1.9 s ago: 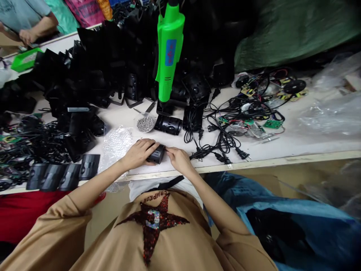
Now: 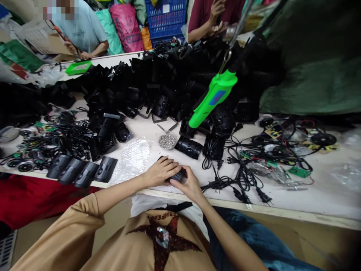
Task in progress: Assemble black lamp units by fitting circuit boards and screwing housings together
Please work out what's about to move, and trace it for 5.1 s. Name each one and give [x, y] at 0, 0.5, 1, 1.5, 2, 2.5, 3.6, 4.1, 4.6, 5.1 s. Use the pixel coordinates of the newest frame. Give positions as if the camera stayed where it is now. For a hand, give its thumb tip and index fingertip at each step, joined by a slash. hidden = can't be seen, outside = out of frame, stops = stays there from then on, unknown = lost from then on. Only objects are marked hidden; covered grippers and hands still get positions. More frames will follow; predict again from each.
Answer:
black cylindrical lamp housing with cord: [174, 172] [170, 168] [171, 169] [176, 172] [176, 172] [168, 171] stops
left hand: [173, 182]/[181, 169] [170, 188]/[172, 165] [166, 179]/[176, 163] [170, 173]/[179, 166] [170, 173]/[180, 167] [161, 173]/[165, 155] [154, 155]/[156, 156] [160, 167]/[159, 168] stops
right hand: [173, 181]/[179, 168] [182, 168]/[184, 158] [181, 167]/[180, 165] [175, 176]/[181, 167] [174, 175]/[179, 168] [179, 159]/[180, 153] [171, 150]/[171, 150] [171, 156]/[171, 159] stops

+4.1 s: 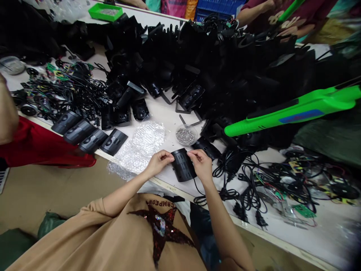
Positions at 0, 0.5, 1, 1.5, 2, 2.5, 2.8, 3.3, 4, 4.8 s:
left hand: [175, 159]/[172, 159] [175, 155]/[172, 156] [176, 156]/[172, 157] [176, 155]/[174, 149] [177, 155]/[176, 150] [182, 134]/[182, 134] [182, 133]/[182, 133] [182, 131]/[184, 132] [173, 148]/[176, 146] [175, 176]/[178, 175]
right hand: [190, 152]/[188, 154] [191, 152]/[188, 154] [191, 153]/[189, 155] [192, 152]/[192, 147] [195, 159]/[193, 149] [188, 133]/[186, 134] [190, 135]/[185, 134] [203, 161]/[201, 160] [198, 171]/[194, 170] [190, 181]/[194, 170]

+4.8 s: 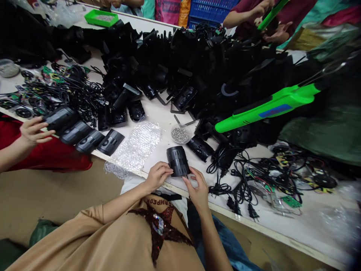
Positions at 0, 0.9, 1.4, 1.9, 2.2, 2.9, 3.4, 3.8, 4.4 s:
black cylindrical lamp housing with cord: [178, 161] [179, 161] [177, 161] [178, 164] [181, 167] [177, 163] [178, 164] [179, 165] [178, 169]
green electric screwdriver: [267, 108] [267, 108] [267, 108] [255, 106] [263, 138] [259, 135] [262, 96] stops
left hand: [171, 172]/[173, 172] [170, 173]/[171, 165] [172, 168]/[167, 152] [175, 156]/[188, 157] [175, 164]/[186, 157] [172, 166]/[187, 157] [172, 167]/[187, 157] [172, 169]/[188, 159] [170, 172]/[181, 157]
right hand: [186, 178]/[189, 167] [186, 177]/[189, 167] [192, 175]/[195, 166] [222, 120]/[236, 104] [228, 142]/[232, 129] [226, 137]/[230, 134] [183, 175]/[192, 161] [183, 173]/[191, 160] [184, 175]/[188, 161]

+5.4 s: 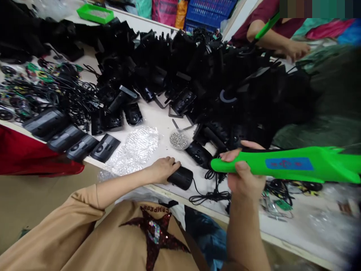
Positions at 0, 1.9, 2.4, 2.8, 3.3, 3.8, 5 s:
green electric screwdriver: [282, 164] [210, 167] [210, 160] [254, 201] [227, 195] [246, 201] [206, 186]
left hand: [168, 182]/[179, 165] [170, 189]/[175, 163] [172, 190]/[176, 167] [173, 179]/[177, 161] [174, 180]/[177, 163] [175, 181]/[177, 163] [176, 184]/[177, 165]
right hand: [238, 162]/[243, 144] [184, 167]/[185, 157] [189, 157]/[187, 148] [236, 200]/[222, 177] [206, 198]/[200, 180] [220, 194]/[211, 174] [189, 185]/[177, 167]

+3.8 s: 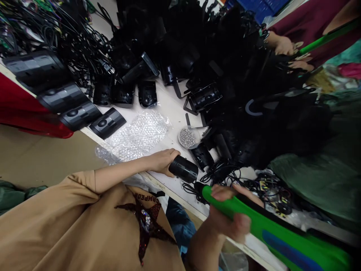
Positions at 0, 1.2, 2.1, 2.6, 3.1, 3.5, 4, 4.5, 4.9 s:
black cylindrical lamp housing with cord: [183, 169] [182, 170] [178, 169] [192, 182] [187, 181] [184, 181] [185, 172] [183, 164] [183, 164]
green electric screwdriver: [279, 233] [238, 206] [327, 162] stops
black U-shaped bracket: hidden hidden hidden hidden hidden hidden [189, 71] [172, 93] [168, 165]
left hand: [174, 176]/[181, 159] [174, 179]/[180, 160] [180, 154]/[174, 159] [186, 175]/[196, 170] [181, 101]/[186, 88] [190, 77]/[190, 64] [194, 63]/[190, 70] [175, 99]/[177, 94] [168, 169]/[164, 169]
right hand: [239, 213]/[230, 188] [209, 195]/[193, 169] [176, 180]/[189, 164] [185, 179]/[201, 167] unknown

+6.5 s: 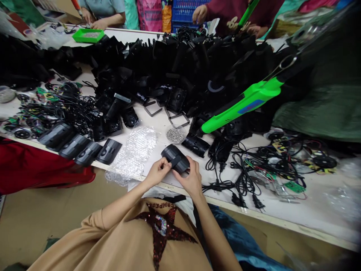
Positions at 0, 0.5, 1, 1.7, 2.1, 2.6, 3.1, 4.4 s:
green electric screwdriver: [244, 105] [244, 105] [244, 105] [244, 105] [244, 105] [240, 103] hidden [228, 160]
left hand: [172, 163]/[166, 168] [172, 161]/[165, 167] [173, 161]/[166, 168] [172, 159]/[165, 166] [163, 155]/[161, 158] [176, 133]/[175, 134] [175, 128]/[177, 129] [175, 167]/[178, 156]
right hand: [175, 170]/[187, 155] [175, 170]/[186, 154] [176, 169]/[186, 154] [176, 168]/[187, 154] [186, 167]/[201, 152] [210, 123]/[222, 108] unknown

